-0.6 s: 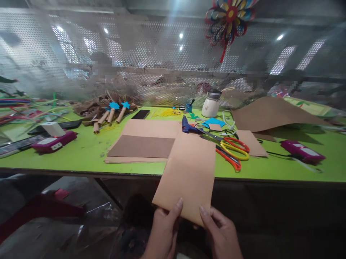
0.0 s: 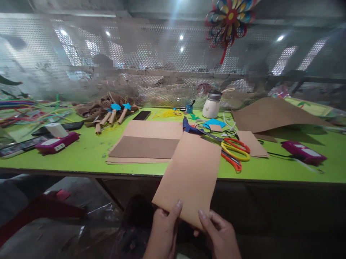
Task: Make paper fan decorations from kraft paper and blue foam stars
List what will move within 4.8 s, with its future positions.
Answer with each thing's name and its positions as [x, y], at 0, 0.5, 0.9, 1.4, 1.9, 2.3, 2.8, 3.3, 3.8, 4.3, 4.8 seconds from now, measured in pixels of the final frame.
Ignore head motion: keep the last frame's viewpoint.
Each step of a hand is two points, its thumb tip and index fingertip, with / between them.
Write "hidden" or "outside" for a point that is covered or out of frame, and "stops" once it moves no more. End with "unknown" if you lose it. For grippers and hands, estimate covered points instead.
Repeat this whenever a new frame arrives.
folded light brown kraft paper strip: [189, 177] [189, 178] [184, 181] [185, 184] [176, 196] [180, 204] [184, 202] [177, 201] [176, 200] [178, 210] [181, 213]
left hand: [184, 199]/[183, 192] [181, 201]/[177, 191] [176, 200]/[176, 194] [170, 200]/[174, 193] [170, 201]/[171, 192] [172, 211]/[170, 195] [185, 216]/[179, 192] [163, 210]/[161, 177] [173, 201]/[163, 182] [166, 197]/[165, 178] [165, 206]/[167, 186]
right hand: [200, 214]/[196, 225] [219, 200]/[216, 210] [211, 151]/[211, 146] [220, 160]/[220, 160] [210, 222]/[199, 217] [206, 212]/[202, 178] [196, 207]/[196, 165] [182, 200]/[195, 165] [176, 199]/[195, 168] [188, 202]/[194, 171] [189, 212]/[191, 189]

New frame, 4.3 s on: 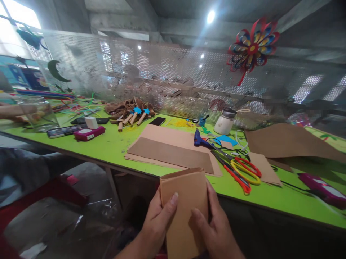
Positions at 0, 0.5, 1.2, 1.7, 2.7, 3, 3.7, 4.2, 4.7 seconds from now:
folded light brown kraft paper strip: [185, 212] [188, 215] [189, 215] [189, 216] [191, 218] [192, 218] [193, 220] [193, 215] [191, 214]
left hand: [179, 196]/[176, 180] [177, 203]/[176, 188] [185, 200]/[183, 186] [182, 199]/[178, 185] [184, 201]/[176, 183] [185, 198]/[183, 192] [183, 199]/[188, 196] [182, 200]/[184, 210] [180, 197]/[183, 202]
right hand: [195, 207]/[203, 180] [196, 216]/[198, 196] [196, 209]/[201, 193] [196, 211]/[196, 195] [209, 196]/[203, 201] [210, 195]/[206, 203] [202, 208]/[198, 209] [200, 204]/[197, 203] [199, 202]/[195, 200]

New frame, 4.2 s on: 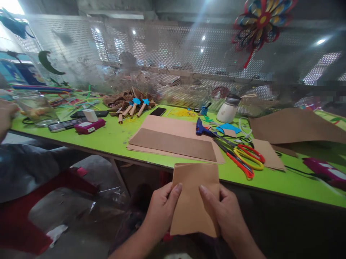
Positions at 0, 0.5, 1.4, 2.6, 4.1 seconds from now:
folded light brown kraft paper strip: [195, 199] [193, 199] [190, 197] [190, 191] [192, 155]
left hand: [184, 187]/[187, 195] [182, 184]/[185, 189] [178, 181]/[181, 185] [177, 177]/[184, 181] [185, 149]/[185, 151]
right hand: [202, 189]/[199, 189] [202, 188]/[197, 186] [201, 192]/[194, 191] [199, 195]/[193, 188] [189, 162]/[185, 154]

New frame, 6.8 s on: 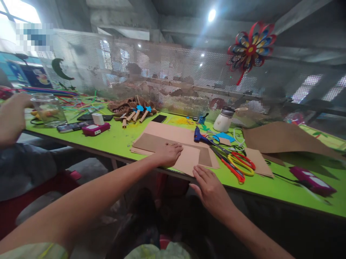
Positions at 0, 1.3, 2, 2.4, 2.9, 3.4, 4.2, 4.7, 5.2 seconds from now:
left hand: [181, 153]/[184, 150] [174, 161]/[178, 154] [173, 155]/[178, 150] [173, 155]/[177, 151] [177, 156]/[179, 147] [176, 156]/[178, 147] [176, 156]/[178, 147] [177, 156]/[178, 147] [175, 152]/[171, 154]
right hand: [193, 184]/[190, 172] [194, 167]/[193, 160] [197, 156]/[196, 155] [198, 154]/[197, 154] [201, 159]/[197, 158] [205, 168]/[193, 161] [205, 168]/[194, 162] [201, 175]/[194, 170] [205, 176]/[195, 166]

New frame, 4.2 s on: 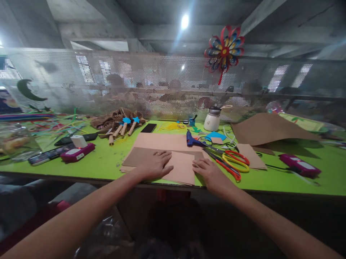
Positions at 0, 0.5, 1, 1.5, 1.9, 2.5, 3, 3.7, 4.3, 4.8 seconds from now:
folded light brown kraft paper strip: [179, 168] [179, 166] [181, 167] [182, 163] [186, 180] [185, 185] [190, 201] [191, 202] [196, 199] [196, 202]
left hand: [172, 167]/[173, 156] [173, 167]/[173, 156] [170, 163]/[167, 165] [172, 156]/[170, 149] [176, 165]/[179, 160] [174, 172]/[167, 159] [181, 183]/[177, 175] [180, 178]/[177, 170] [173, 184]/[190, 187] [176, 192]/[192, 192]
right hand: [204, 174]/[192, 170] [200, 183]/[193, 178] [205, 182]/[193, 174] [206, 170]/[203, 164] [209, 169]/[207, 157] [208, 180]/[205, 181] [207, 176]/[204, 164] [201, 175]/[200, 179] [210, 176]/[209, 178] [211, 179]/[209, 179]

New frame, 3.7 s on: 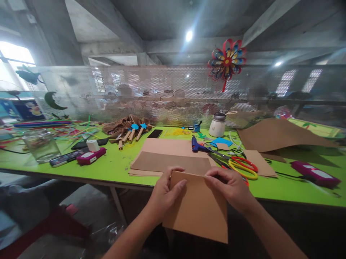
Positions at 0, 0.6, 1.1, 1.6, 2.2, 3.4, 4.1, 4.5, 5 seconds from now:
folded light brown kraft paper strip: [197, 206] [202, 203] [202, 206] [200, 205] [198, 204] [204, 211] [198, 210] [200, 214] [198, 215]
left hand: [186, 182]/[183, 174] [180, 187]/[196, 191] [183, 194]/[198, 196] [177, 190]/[184, 184] [188, 202]/[187, 203] [188, 218]/[186, 210] [181, 221]/[182, 203] [180, 219]/[180, 196] [182, 211]/[182, 202]
right hand: [207, 179]/[206, 184] [216, 181]/[215, 184] [217, 184]/[215, 185] [216, 184]/[215, 185] [213, 186]/[211, 190] [205, 189]/[204, 192] [207, 192]/[200, 191] [209, 194]/[204, 195] [205, 193]/[208, 199]

